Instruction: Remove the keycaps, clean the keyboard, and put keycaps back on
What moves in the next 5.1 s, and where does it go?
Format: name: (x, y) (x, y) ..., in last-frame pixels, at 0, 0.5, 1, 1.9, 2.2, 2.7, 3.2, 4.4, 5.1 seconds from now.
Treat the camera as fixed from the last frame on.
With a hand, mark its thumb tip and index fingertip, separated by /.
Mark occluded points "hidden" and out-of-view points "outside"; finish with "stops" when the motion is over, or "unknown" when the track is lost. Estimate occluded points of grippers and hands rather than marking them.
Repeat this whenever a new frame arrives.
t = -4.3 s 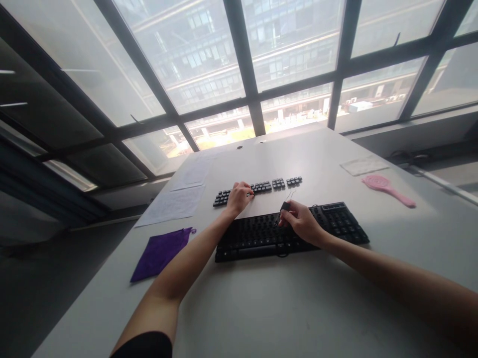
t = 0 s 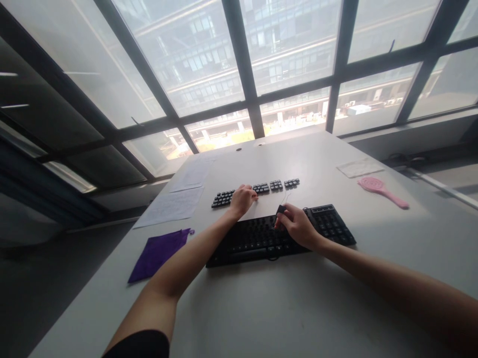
wire keycap puller: (282, 209) (285, 206) (283, 212) (281, 219) (283, 214) (284, 210) (285, 208) (284, 209) (291, 201)
black keycap: hidden hidden hidden hidden (280, 225) (279, 219) (260, 200) (257, 196) hidden
left hand: (257, 197)/(257, 199) (250, 193)/(251, 193) (271, 224)/(275, 225) (282, 237)/(279, 235) (280, 231)/(280, 228) (278, 230)/(283, 224) (261, 202)/(261, 202) (258, 195)/(260, 196) (245, 193)/(249, 191)
right hand: (277, 214)/(280, 219) (281, 211)/(282, 214) (281, 218)/(282, 220) (280, 226)/(281, 229) (282, 220)/(283, 224) (281, 217)/(285, 219) (281, 214)/(282, 217) (280, 215)/(282, 220) (286, 205)/(288, 209)

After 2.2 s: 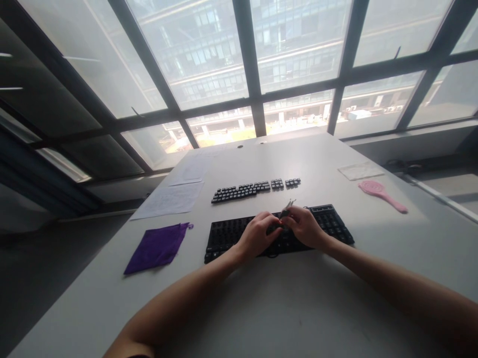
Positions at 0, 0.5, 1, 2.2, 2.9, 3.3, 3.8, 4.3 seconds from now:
wire keycap puller: (285, 212) (286, 208) (287, 206) (286, 207) (294, 199) stops
black keycap: (281, 223) (281, 217) (261, 198) (258, 193) hidden hidden hidden hidden
left hand: (280, 228)/(281, 226) (279, 227)/(284, 222) (263, 199)/(263, 199) (259, 193)/(261, 194) (246, 189)/(250, 188) stops
right hand: (284, 218)/(285, 222) (283, 215)/(287, 217) (283, 212)/(283, 215) (282, 213)/(283, 217) (288, 203)/(290, 207) stops

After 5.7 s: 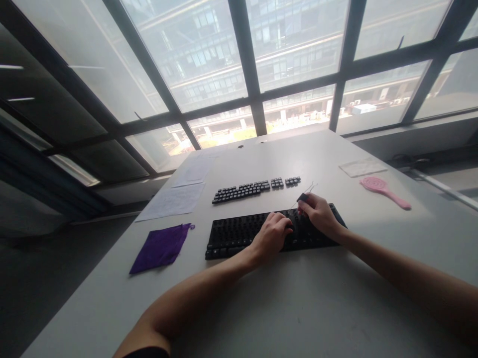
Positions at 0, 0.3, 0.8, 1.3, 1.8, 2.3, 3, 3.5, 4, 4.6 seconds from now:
wire keycap puller: (303, 198) (304, 198) (304, 197) (304, 197) (305, 196) (316, 194) (331, 198) (320, 211) (323, 208) (329, 205)
black keycap: (291, 228) (276, 210) (269, 195) (265, 191) (264, 190) hidden hidden hidden hidden hidden
left hand: (291, 230)/(294, 227) (279, 208)/(281, 207) (267, 196)/(271, 196) (265, 190)/(267, 192) (265, 189)/(266, 190) (296, 226)/(300, 225) (311, 221)/(317, 221) (305, 222)/(312, 221) (322, 230)/(318, 226) (323, 224)/(322, 214)
right hand: (298, 201)/(301, 207) (298, 201)/(301, 206) (299, 200)/(303, 206) (299, 200)/(303, 205) (300, 200)/(303, 205) (311, 199)/(313, 202) (326, 205)/(326, 207) (323, 217)/(324, 222) (323, 217)/(325, 222) (326, 211)/(325, 212)

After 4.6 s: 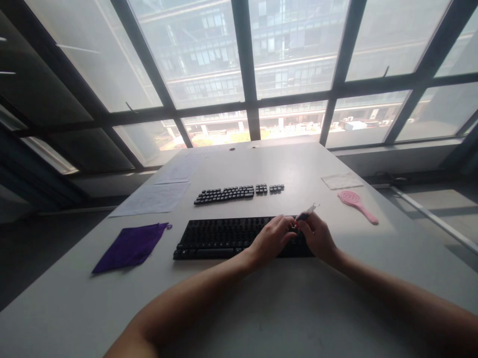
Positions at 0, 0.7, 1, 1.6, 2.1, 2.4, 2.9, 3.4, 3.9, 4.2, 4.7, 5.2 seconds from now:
wire keycap puller: (303, 216) (305, 212) (305, 212) (309, 212) (309, 212) (299, 222) (304, 219) (309, 215) (310, 213) (313, 209) stops
black keycap: (294, 226) (271, 200) (272, 199) (273, 194) (274, 194) (274, 194) (274, 194) (274, 194) (274, 194) (274, 194) hidden hidden
black keycap: hidden hidden hidden hidden hidden hidden hidden hidden (302, 221) (299, 217) (279, 199) (277, 194)
left hand: (296, 234)/(296, 225) (273, 199)/(274, 200) (273, 196)/(275, 198) (273, 191)/(274, 189) (290, 224)/(296, 225) (290, 230)/(295, 232) (302, 238)/(300, 234) (301, 233)/(300, 221) (299, 229)/(303, 228) (298, 221)/(299, 219) (280, 198)/(281, 200) (279, 193)/(279, 195)
right hand: (300, 221)/(299, 222) (300, 217)/(302, 222) (301, 217)/(302, 221) (303, 215)/(303, 219) (305, 219)/(306, 221) (302, 228)/(302, 233) (303, 226)/(303, 230) (305, 221)/(305, 222) (305, 218)/(307, 221) (308, 213)/(310, 219) stops

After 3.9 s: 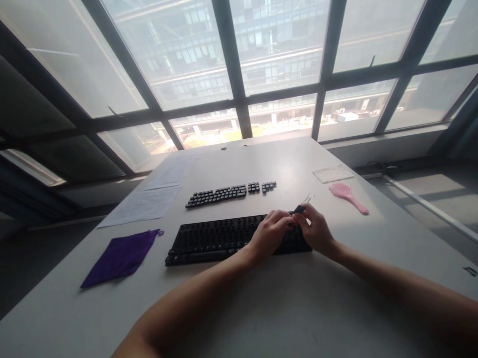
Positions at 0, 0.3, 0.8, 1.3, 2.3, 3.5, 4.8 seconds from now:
wire keycap puller: (300, 209) (303, 205) (304, 205) (303, 205) (304, 206) (307, 214) (312, 207)
black keycap: (292, 218) (289, 215) (270, 197) (269, 192) (268, 192) (268, 192) hidden
black keycap: hidden hidden hidden hidden hidden (302, 227) (276, 196)
left hand: (290, 226)/(294, 224) (289, 218)/(289, 216) (272, 196)/(274, 198) (271, 191)/(271, 192) (282, 222)/(291, 221) (301, 234)/(299, 229) (276, 196)/(279, 198)
right hand: (296, 215)/(298, 218) (298, 210)/(300, 215) (299, 209)/(301, 215) (298, 209)/(301, 215) (300, 211)/(301, 215) (303, 220)/(304, 223) (307, 212)/(308, 216)

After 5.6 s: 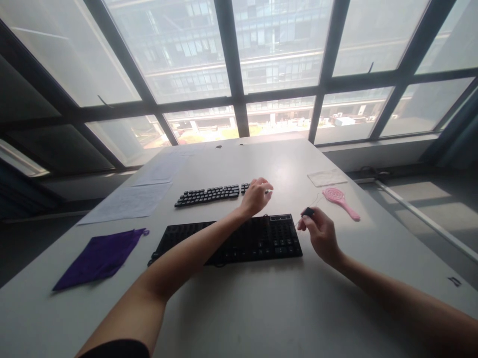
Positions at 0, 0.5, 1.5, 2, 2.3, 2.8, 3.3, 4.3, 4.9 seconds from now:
wire keycap puller: (308, 212) (294, 221) (299, 217) (286, 190) (276, 189) (281, 189) (275, 186) stops
black keycap: hidden (290, 228) (294, 226) (282, 196) (273, 194) (275, 194) (272, 191) stops
left hand: (271, 192)/(274, 192) (286, 251)/(285, 244) stops
right hand: (304, 216)/(304, 219) (289, 224)/(301, 235) (292, 224)/(303, 233) (280, 193)/(289, 202) (271, 194)/(279, 198) (276, 197)/(280, 197) (272, 194)/(275, 194) stops

